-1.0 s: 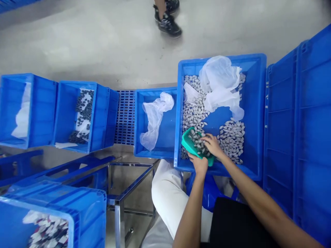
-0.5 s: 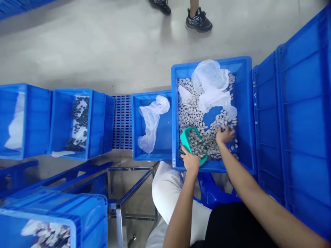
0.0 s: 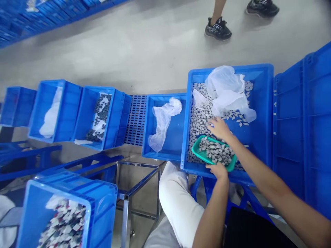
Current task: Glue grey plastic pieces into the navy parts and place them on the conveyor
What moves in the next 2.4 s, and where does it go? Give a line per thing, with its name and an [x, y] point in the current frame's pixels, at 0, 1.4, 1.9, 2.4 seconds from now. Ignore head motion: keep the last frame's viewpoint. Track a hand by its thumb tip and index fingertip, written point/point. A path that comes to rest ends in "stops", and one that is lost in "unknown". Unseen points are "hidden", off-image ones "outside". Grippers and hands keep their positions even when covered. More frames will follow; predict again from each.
green plastic basket: [214, 153] [205, 133] stops
left hand: [217, 159]/[211, 160] [225, 153]/[217, 152] [221, 140]/[215, 138] [202, 142]/[200, 143]
right hand: [202, 125]/[204, 121] [224, 129]/[227, 124] [217, 141]/[218, 137] unknown

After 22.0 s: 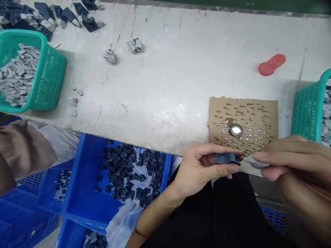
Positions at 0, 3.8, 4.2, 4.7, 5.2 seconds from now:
navy plastic part: [228, 158] outside stops
navy plastic part: hidden hidden hidden [146, 157] [170, 160]
left hand: [251, 179]/[244, 156] [175, 149]/[170, 141] [155, 158]/[149, 149] [148, 156]/[145, 154] [168, 162]/[159, 157]

